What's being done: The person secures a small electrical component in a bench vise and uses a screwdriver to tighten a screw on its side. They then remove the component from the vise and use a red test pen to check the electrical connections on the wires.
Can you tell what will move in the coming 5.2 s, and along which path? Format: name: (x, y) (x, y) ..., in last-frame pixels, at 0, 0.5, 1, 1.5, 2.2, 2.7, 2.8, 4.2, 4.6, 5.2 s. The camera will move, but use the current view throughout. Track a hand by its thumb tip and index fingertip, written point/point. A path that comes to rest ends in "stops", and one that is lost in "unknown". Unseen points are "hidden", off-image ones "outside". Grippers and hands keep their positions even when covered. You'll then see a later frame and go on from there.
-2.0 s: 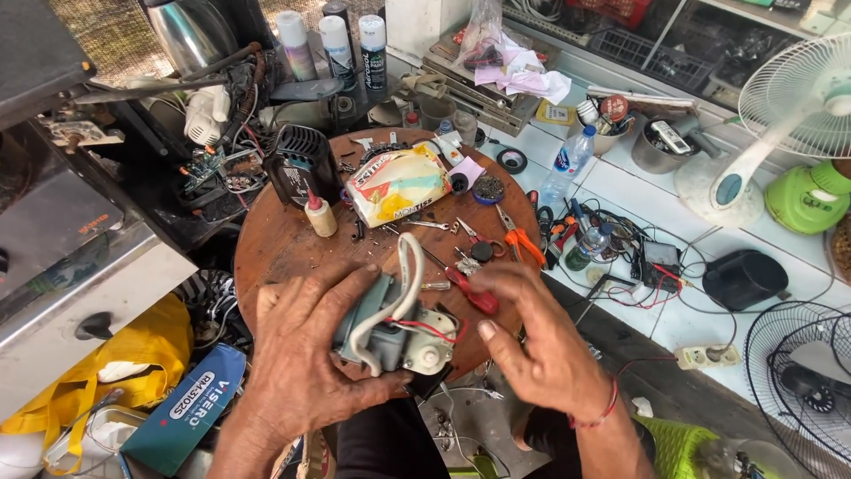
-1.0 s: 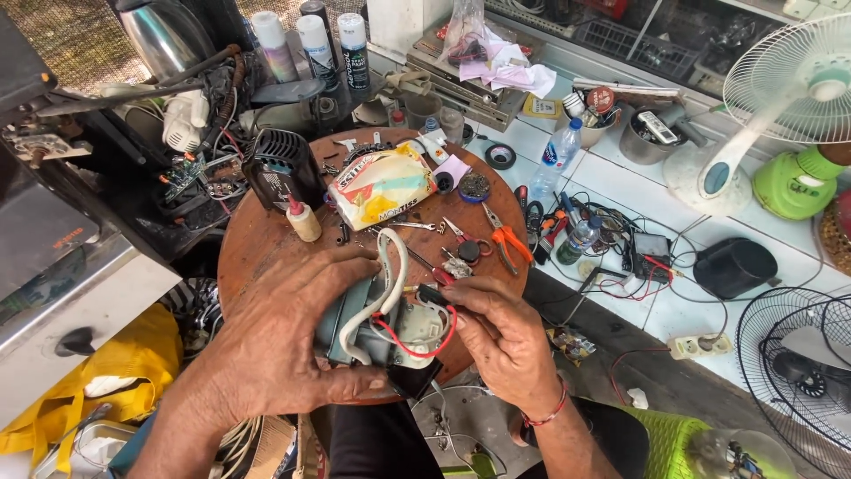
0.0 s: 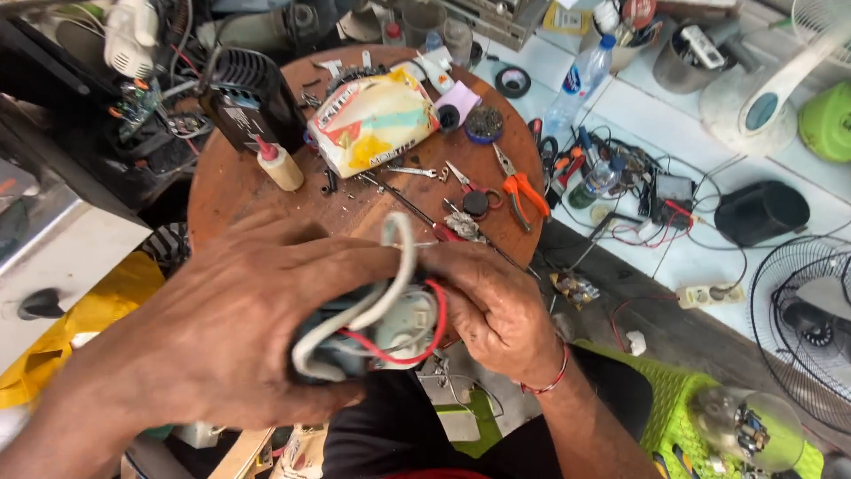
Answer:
grey fan motor with white and red wires: (370, 333) (269, 358) (268, 368) (332, 285) (362, 322) (380, 316) (379, 318) hidden hidden (318, 297)
black plastic fan neck bracket: (409, 382) (409, 382) (352, 314) (387, 298) hidden hidden hidden (364, 328) stops
small metal bolt: hidden hidden hidden hidden hidden hidden hidden (374, 180) (386, 190) (412, 211)
left hand: (354, 395)/(407, 265) (199, 378)/(248, 327) (250, 376)/(232, 343) (298, 307)/(332, 248) (368, 381)/(381, 235) (372, 343)/(393, 245) (375, 356)/(393, 248) unknown
right hand: (441, 288)/(421, 256) (429, 267)/(426, 244) (362, 382)/(365, 313) (390, 332)/(376, 280) (410, 262)/(386, 238) (422, 256)/(395, 241) (415, 260)/(391, 243) (379, 184)/(378, 187) (361, 201)/(362, 197) (393, 208)/(386, 196)

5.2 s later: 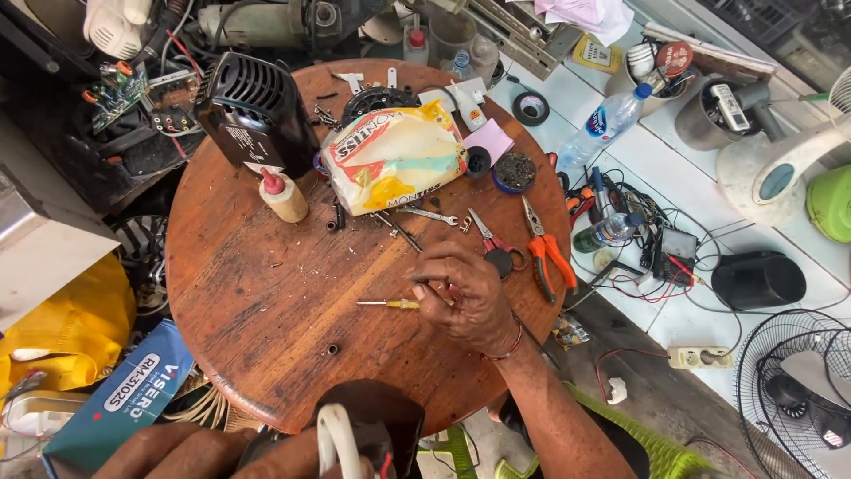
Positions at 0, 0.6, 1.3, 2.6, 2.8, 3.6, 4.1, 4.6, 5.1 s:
grey fan motor with white and red wires: (332, 452) outside outside outside outside outside outside outside outside
red-handled screwdriver: (412, 243) (412, 243) (412, 243) (412, 243) (412, 243) (412, 243) (412, 243) (412, 243) (463, 294)
left hand: (175, 472)/(263, 435) outside/(450, 441) outside outside outside outside outside/(466, 468) outside/(459, 418) outside/(442, 433)
right hand: (416, 285)/(410, 271) outside/(477, 461) outside outside outside/(461, 478) outside/(460, 461) outside/(447, 454) (523, 429)/(525, 423) (479, 334)/(498, 302)

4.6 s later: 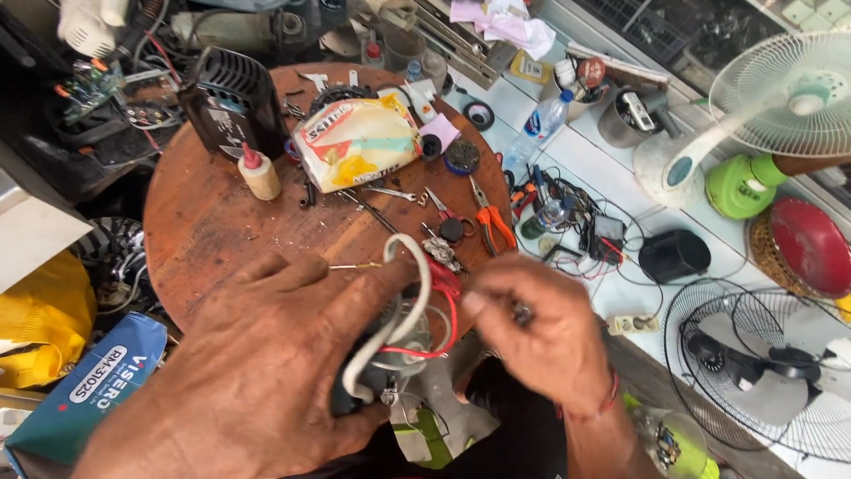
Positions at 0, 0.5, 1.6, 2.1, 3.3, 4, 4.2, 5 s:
grey fan motor with white and red wires: (392, 346) (381, 348) (376, 351) (378, 340) (380, 332) (372, 335) (373, 347) (389, 359)
red-handled screwdriver: (428, 262) (423, 254) (709, 267) (601, 266) (562, 322) (520, 292) (517, 265) (536, 274)
left hand: (383, 420)/(418, 264) (375, 410)/(406, 267) (374, 416)/(399, 288) (371, 406)/(396, 282) (373, 397)/(402, 282) (362, 398)/(387, 287) (373, 408)/(393, 274) (392, 417)/(403, 289)
right hand: (466, 292)/(468, 292) (438, 289)/(453, 260) outside outside (809, 333)/outside unknown

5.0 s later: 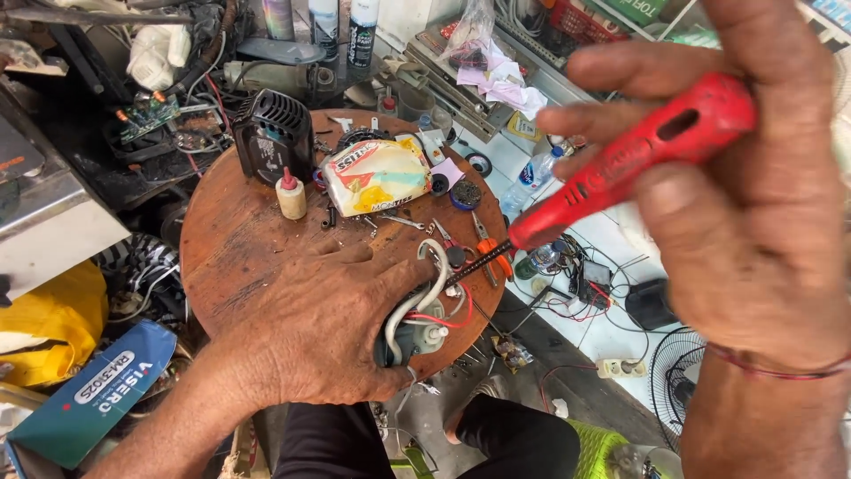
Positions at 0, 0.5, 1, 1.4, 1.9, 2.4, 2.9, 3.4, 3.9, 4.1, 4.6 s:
grey fan motor with white and red wires: (415, 330) (416, 331) (414, 332) (414, 334) (416, 328) (414, 331) (414, 331) (404, 323) (395, 329) (378, 322) (426, 323)
black plastic fan neck bracket: hidden hidden hidden hidden hidden hidden hidden hidden hidden (390, 365) (430, 371)
red-handled screwdriver: (539, 226) (539, 236) (536, 231) (534, 235) (541, 232) (537, 232) (536, 229) (519, 228) (534, 247) (562, 214) (404, 270)
left hand: (414, 380)/(430, 274) (414, 379)/(435, 273) (419, 378)/(435, 271) (419, 378)/(434, 276) (416, 380)/(438, 264) (416, 378)/(442, 259) (417, 379)/(436, 267) (403, 374)/(431, 268) (384, 381)/(416, 263) (370, 389)/(399, 271) (416, 327)/(425, 250)
right hand: (629, 185)/outside (659, 199)/(728, 7) (633, 184)/(725, 0) (656, 196)/(708, 24) (672, 193)/(739, 5) (636, 194)/(714, 23) (584, 213)/(691, 56) (626, 171)/(705, 75) (695, 143)/(681, 159) (667, 212)/(637, 224) (423, 278)/(425, 272)

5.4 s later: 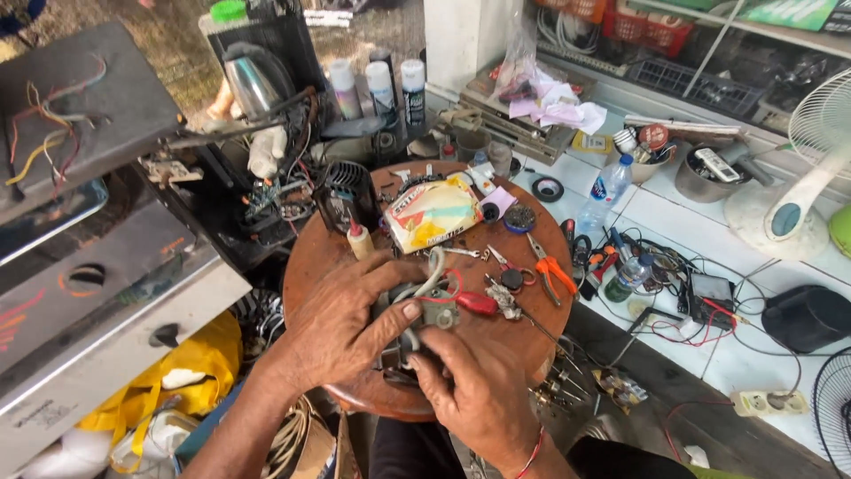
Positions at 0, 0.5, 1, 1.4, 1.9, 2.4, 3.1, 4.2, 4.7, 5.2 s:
grey fan motor with white and red wires: (412, 317) (417, 323) (422, 319) (421, 315) (424, 318) (406, 315) (395, 312) (345, 345) (360, 341) (359, 314)
black plastic fan neck bracket: (403, 366) (444, 376) (444, 376) (444, 376) (444, 376) (444, 376) (444, 376) (441, 354) (452, 340) (435, 328)
left hand: (416, 307)/(426, 271) (418, 330)/(434, 303) (425, 328)/(429, 298) (407, 335)/(438, 282) (431, 329)/(454, 295) (403, 336)/(429, 303) (407, 328)/(413, 303) (323, 357)/(328, 343) (344, 354)/(349, 348) (346, 333)/(344, 313)
right hand: (413, 357)/(422, 336) (485, 312)/(455, 262) (478, 326)/(470, 297) (486, 300)/(473, 284) (473, 351)/(470, 322) (427, 355)/(426, 327) (413, 359)/(430, 336) (401, 384)/(412, 338) (436, 376)/(429, 334) (428, 357)/(426, 324)

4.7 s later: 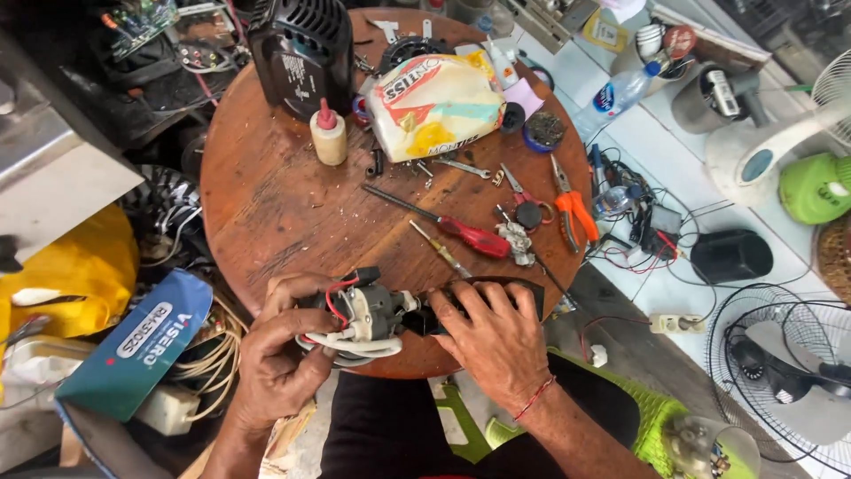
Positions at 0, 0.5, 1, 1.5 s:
grey fan motor with white and red wires: (356, 319) (347, 270) (345, 285) (339, 290)
black plastic fan neck bracket: (472, 306) (450, 289) (449, 292) (472, 281)
left hand: (333, 342)/(339, 328) (327, 296)/(323, 267) (332, 323)/(337, 289) (333, 323)/(330, 280)
right hand: (436, 337)/(438, 291) (430, 316)/(430, 273) (436, 323)/(428, 277) (374, 321)/(375, 287)

